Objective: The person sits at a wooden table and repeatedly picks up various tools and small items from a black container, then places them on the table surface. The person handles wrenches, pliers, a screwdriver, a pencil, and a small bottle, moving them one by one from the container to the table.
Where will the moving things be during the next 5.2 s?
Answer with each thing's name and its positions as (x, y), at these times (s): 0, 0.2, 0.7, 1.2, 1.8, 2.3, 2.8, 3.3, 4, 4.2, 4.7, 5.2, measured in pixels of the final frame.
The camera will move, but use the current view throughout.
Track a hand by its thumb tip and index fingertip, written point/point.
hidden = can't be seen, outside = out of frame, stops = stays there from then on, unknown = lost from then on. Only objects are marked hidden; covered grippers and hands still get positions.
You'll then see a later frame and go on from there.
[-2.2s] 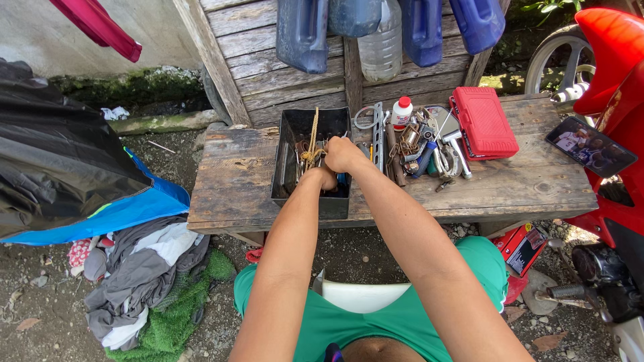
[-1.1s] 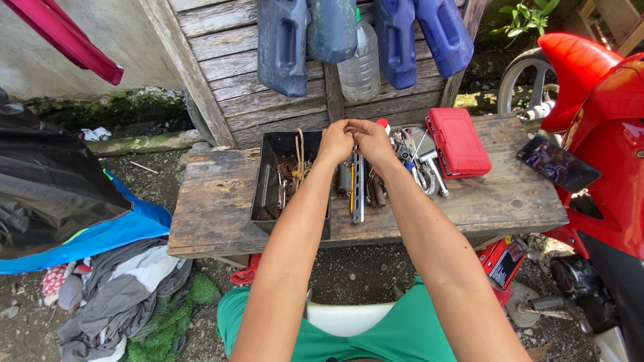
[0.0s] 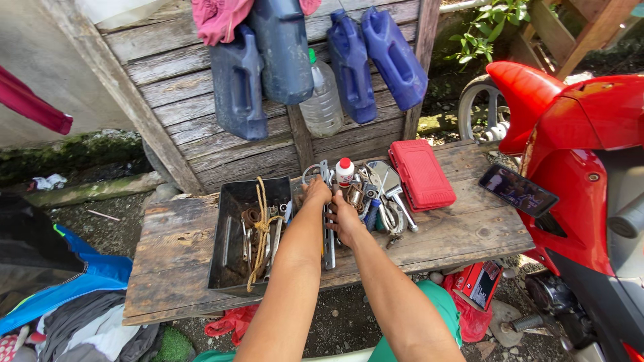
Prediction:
white ring: (313, 175) (313, 175) (317, 179) (322, 186) (281, 193) (239, 216) hidden hidden hidden (255, 242) stops
left hand: (329, 193)/(317, 174) (324, 194)/(316, 174) (321, 184)/(319, 179) (310, 184)/(314, 174) (256, 198)/(256, 191) (211, 229)/(213, 218) (228, 234)/(226, 231) (247, 256)/(255, 245) (255, 227)/(253, 217) (284, 219)/(282, 211) (331, 226)/(331, 213) (332, 247)/(304, 230)
right hand: (338, 193)/(331, 198) (340, 196)/(334, 202) (331, 203)/(327, 205) (329, 202)/(340, 188) (298, 204)/(303, 189) (245, 227)/(249, 213) (251, 238)/(251, 224) (258, 239)/(255, 223) (261, 223)/(254, 208) (287, 215)/(282, 201) (331, 219)/(327, 206) (333, 238)/(330, 229)

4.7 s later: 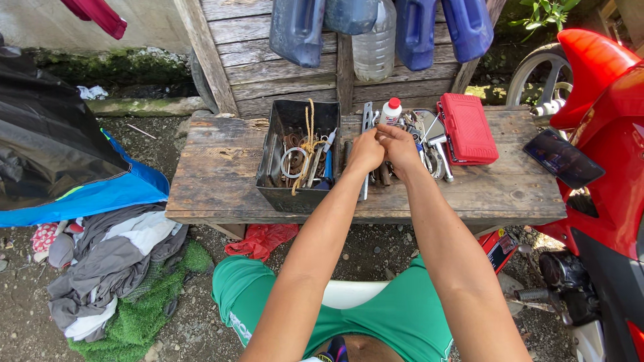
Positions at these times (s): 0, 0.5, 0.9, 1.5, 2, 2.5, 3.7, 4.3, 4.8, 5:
dark metal coil spring: (348, 153) (348, 153) (348, 153) (361, 153) (365, 148) (363, 132) (319, 116) (319, 134) hidden hidden
left hand: (379, 142)/(379, 133) (371, 170)/(346, 151) (357, 166)/(342, 154) (365, 162)/(352, 149) (371, 159)/(362, 145) (369, 159)/(370, 138) (322, 120)/(306, 111) (316, 136)/(309, 122) (317, 155)/(318, 143) (314, 163)/(323, 155)
right hand: (379, 137)/(376, 127) (373, 162)/(369, 155) (370, 170)/(367, 165) (374, 161)/(362, 164) (369, 158)/(368, 152) (368, 151)/(367, 138) (321, 141)/(328, 120) (316, 155)/(322, 144) (326, 170)/(329, 166) (326, 170)/(329, 166)

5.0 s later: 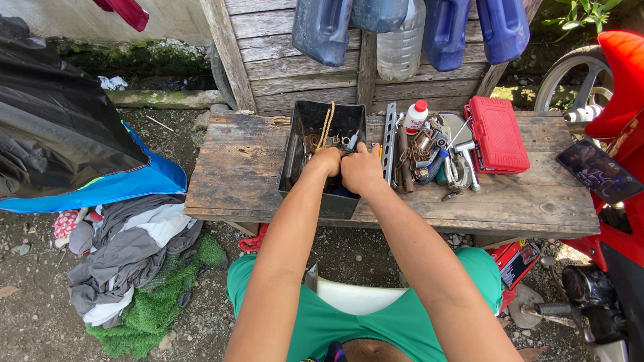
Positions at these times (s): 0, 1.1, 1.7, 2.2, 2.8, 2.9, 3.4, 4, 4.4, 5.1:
left hand: (337, 166)/(346, 158) (399, 128)/(401, 113) (394, 141)/(392, 145) (389, 147)/(384, 147) (382, 140)/(378, 139) (381, 141)/(379, 142) (378, 139)/(375, 138) (376, 135)/(374, 137) (407, 136)/(404, 131) (349, 128)/(349, 126)
right hand: (351, 176)/(353, 171) (406, 136)/(401, 125) (407, 143)/(402, 137) (405, 147)/(400, 141) (407, 155)/(402, 148) (408, 157)/(404, 150) (406, 162)/(402, 154) (401, 165)/(396, 158) (415, 149)/(417, 136) (353, 132)/(352, 122)

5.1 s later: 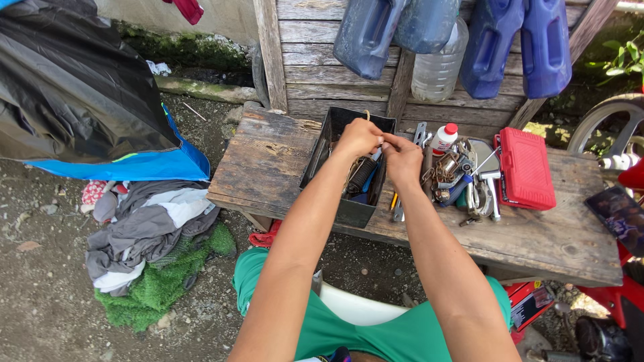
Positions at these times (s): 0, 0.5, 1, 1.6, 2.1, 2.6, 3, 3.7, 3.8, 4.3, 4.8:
slotted metal bar: (415, 146) (415, 146) (415, 146) (415, 146) (416, 166) stops
left hand: (380, 139)/(380, 138) (338, 165)/(339, 158) (332, 175)/(333, 168) (382, 166)/(380, 144) (412, 197)/(412, 182) (400, 204)/(399, 197) (405, 197)/(400, 192) (404, 199)/(402, 204) stops
right hand: (384, 144)/(384, 134) (344, 170)/(336, 159) (344, 176)/(334, 168) (381, 160)/(372, 153) (420, 179)/(415, 169) (415, 190)/(411, 182) (407, 190)/(403, 184) (398, 198)/(396, 192) (399, 194)/(397, 189) (406, 191)/(395, 196) (410, 190)/(394, 196)

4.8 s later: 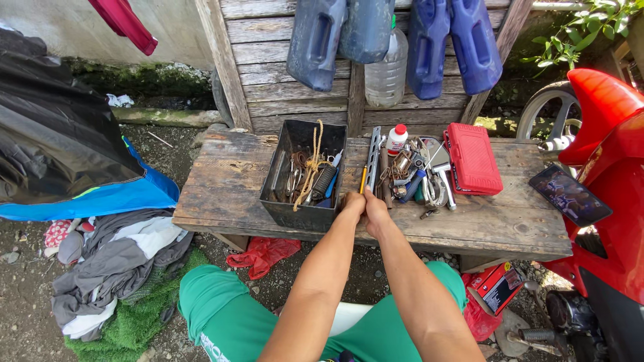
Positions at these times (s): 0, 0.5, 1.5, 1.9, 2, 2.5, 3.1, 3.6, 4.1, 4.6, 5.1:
yellow pencil: (363, 180) (367, 176) (362, 175) (364, 175) (364, 168) (360, 125) (286, 144) (285, 162) (284, 166) (285, 173) (287, 179)
left hand: (367, 198)/(365, 202) (367, 197)/(365, 200) (371, 194)/(369, 196) (367, 193)/(365, 193) (367, 187)/(364, 186) (362, 158)/(363, 145) (295, 165)/(293, 161) (296, 180)/(295, 176) (297, 184)/(294, 178) (312, 157)/(311, 152) (375, 160)/(378, 148)
right hand: (368, 187)/(355, 195) (372, 186)/(358, 192) (375, 190)/(362, 197) (372, 193)/(363, 197) (372, 191)/(366, 192) (366, 151)/(366, 148) (297, 155)/(291, 163) (291, 157)/(283, 170) (291, 160)/(288, 168) (317, 148)/(312, 144) (390, 147)/(387, 140)

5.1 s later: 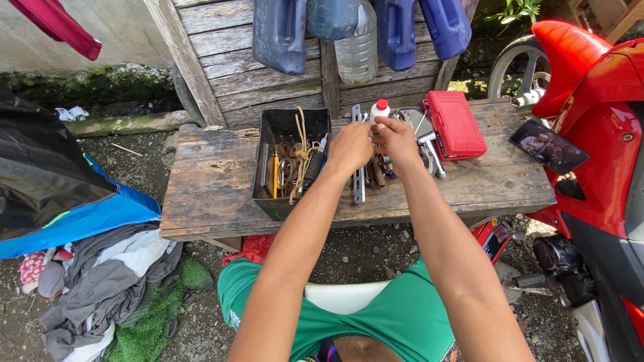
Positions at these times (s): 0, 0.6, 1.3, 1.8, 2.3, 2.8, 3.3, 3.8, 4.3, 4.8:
rusty chain bundle: (384, 147) (384, 147) (391, 143) (411, 117) (411, 121) (400, 121) (387, 114) (352, 108) (318, 152) (317, 175)
left hand: (368, 141)/(368, 128) (391, 151)/(391, 142) (393, 132)/(391, 131) (418, 102)/(415, 102) (421, 97)/(422, 96) (376, 106)/(380, 101) (398, 135)/(385, 115) (357, 130)/(348, 117) (319, 181)/(311, 167) (322, 199)/(309, 194)
right hand: (379, 125)/(375, 118) (405, 142)/(401, 137) (390, 154)/(391, 142) (389, 142)/(400, 130) (389, 145)/(391, 139) (405, 119)/(401, 121) (400, 105)/(398, 108) (363, 95)/(357, 100) (319, 141)/(317, 146) (316, 170)/(313, 167)

